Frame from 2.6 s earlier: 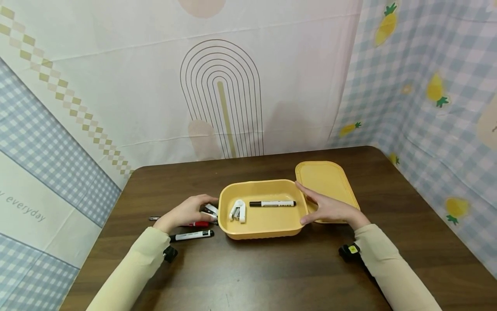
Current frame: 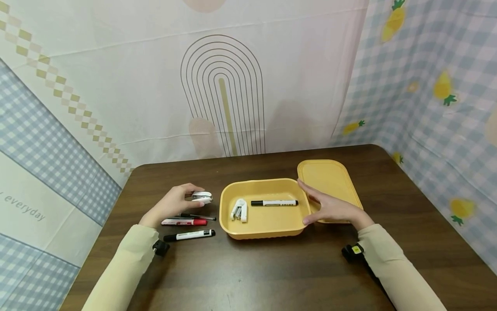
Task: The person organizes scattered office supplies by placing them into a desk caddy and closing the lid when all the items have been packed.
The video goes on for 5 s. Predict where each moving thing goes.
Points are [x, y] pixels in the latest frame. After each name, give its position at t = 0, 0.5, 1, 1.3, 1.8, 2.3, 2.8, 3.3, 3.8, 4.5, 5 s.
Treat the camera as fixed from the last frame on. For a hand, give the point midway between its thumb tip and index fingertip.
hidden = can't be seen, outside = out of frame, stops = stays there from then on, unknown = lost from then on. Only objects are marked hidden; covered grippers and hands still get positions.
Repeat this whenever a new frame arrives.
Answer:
small white stapler: [202, 198] [196, 189] [192, 181] [189, 175] [191, 173] [199, 167] [212, 160] [228, 153] [243, 157] [268, 159] [289, 158]
left hand: [207, 197] [201, 190] [196, 181] [193, 176] [196, 174] [203, 168] [217, 161] [232, 155] [249, 158] [272, 161] [293, 159]

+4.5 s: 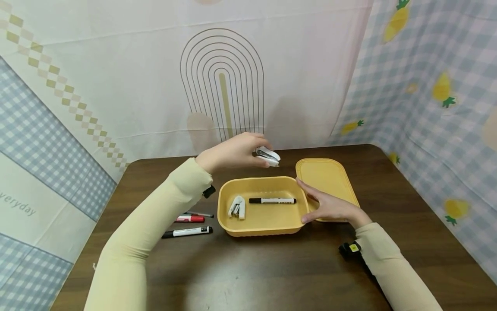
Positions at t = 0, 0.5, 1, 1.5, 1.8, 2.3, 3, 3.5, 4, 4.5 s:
small white stapler: [268, 157] [290, 156] [299, 167] [301, 183] [299, 191] [295, 200] [294, 210] stops
left hand: [272, 159] [294, 158] [302, 170] [304, 186] [303, 195] [299, 202] [297, 213] [296, 213] [293, 213] [296, 209]

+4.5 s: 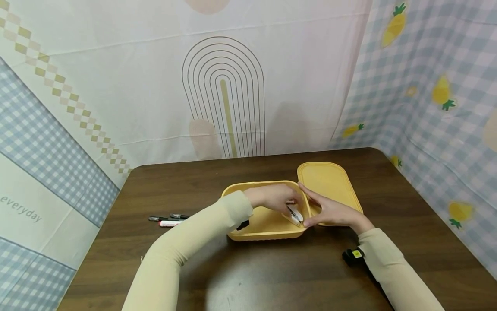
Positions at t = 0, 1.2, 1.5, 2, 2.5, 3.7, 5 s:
left hand: [298, 212] [274, 186] [268, 179] [245, 171] [212, 171] [184, 199] [179, 214]

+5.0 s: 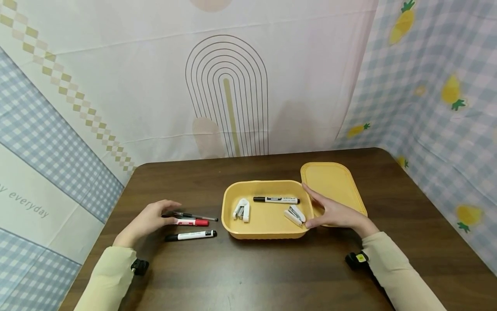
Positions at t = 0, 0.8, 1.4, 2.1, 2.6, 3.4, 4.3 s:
white marker with red cap: [187, 222] [187, 226] [183, 228] [184, 225] [183, 223] [182, 219] [181, 205]
left hand: [182, 212] [181, 216] [178, 216] [177, 216] [178, 215] [176, 216] [171, 208]

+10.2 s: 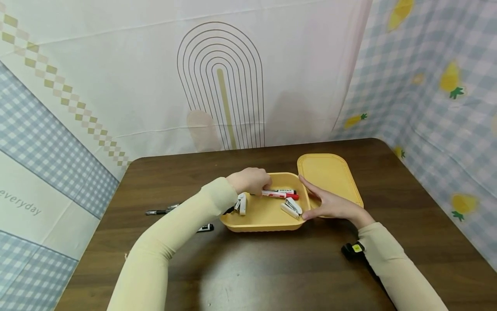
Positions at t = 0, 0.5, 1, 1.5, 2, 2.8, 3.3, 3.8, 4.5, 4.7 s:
left hand: [262, 189] [261, 190] [262, 189] [269, 183] [253, 175] [206, 173] [185, 180] [178, 187] [181, 206] [183, 211]

